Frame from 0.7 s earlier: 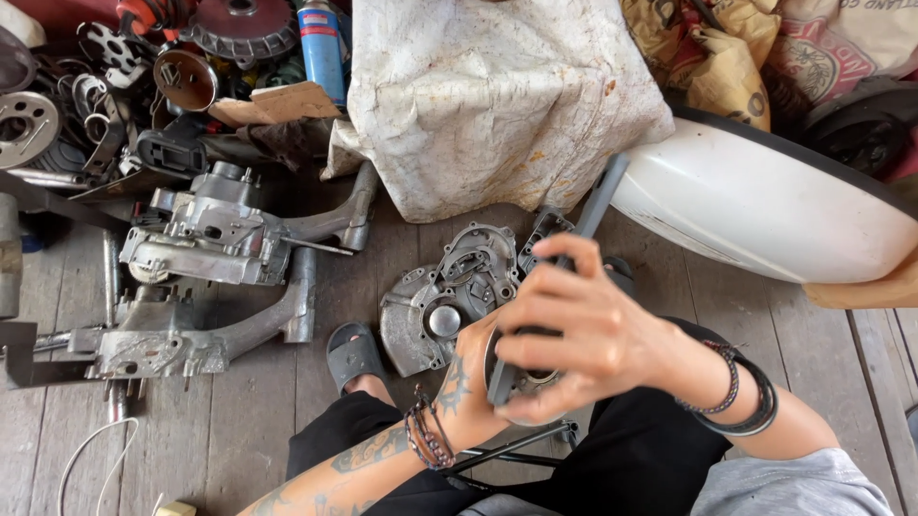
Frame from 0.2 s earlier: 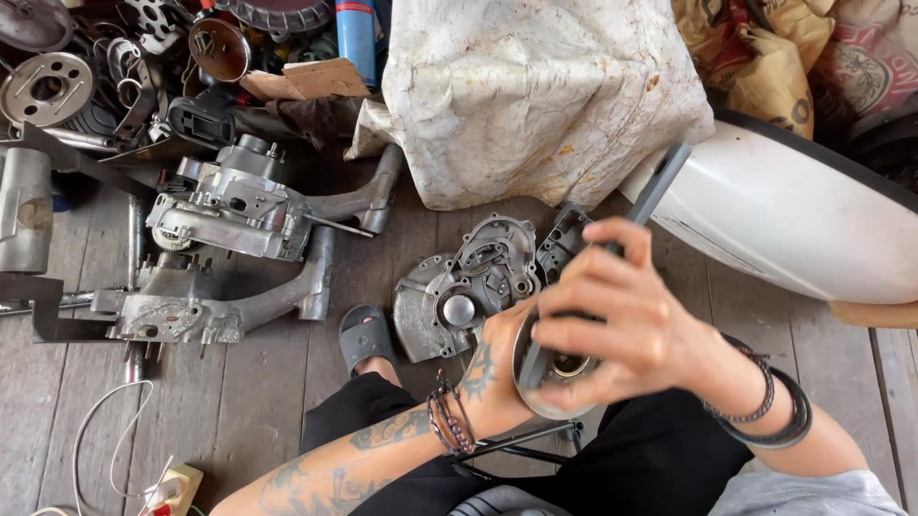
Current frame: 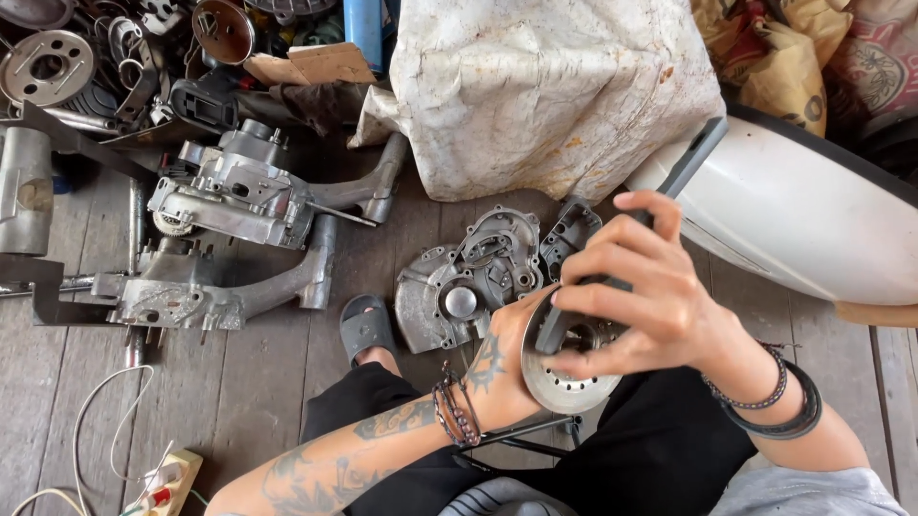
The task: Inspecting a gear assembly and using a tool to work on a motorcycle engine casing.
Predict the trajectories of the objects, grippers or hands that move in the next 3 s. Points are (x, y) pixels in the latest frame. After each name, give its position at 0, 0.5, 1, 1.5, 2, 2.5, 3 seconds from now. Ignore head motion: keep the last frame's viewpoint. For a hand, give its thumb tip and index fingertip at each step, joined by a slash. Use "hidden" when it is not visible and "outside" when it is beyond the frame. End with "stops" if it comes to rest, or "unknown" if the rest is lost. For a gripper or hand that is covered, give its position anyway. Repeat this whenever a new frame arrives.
round metal gear assembly disc: (571, 358) (571, 339) (583, 360) (591, 358) (579, 334) (580, 328) (572, 348)
long dark gray caliper tool: (638, 224) (650, 267) (697, 287) (712, 275) (669, 290) (677, 263) (690, 259)
left hand: (592, 354)/(578, 323) (592, 339)/(589, 302) (590, 307)/(589, 324) (598, 314)/(591, 328) (568, 302)/(578, 300) (569, 310)/(578, 302) (574, 314)/(578, 306)
right hand: (533, 369)/(558, 314) (566, 393)/(578, 337) (587, 398)/(613, 355) (598, 384)/(634, 332) (569, 417)/(595, 356) (572, 400)/(599, 336) (571, 382)/(598, 324)

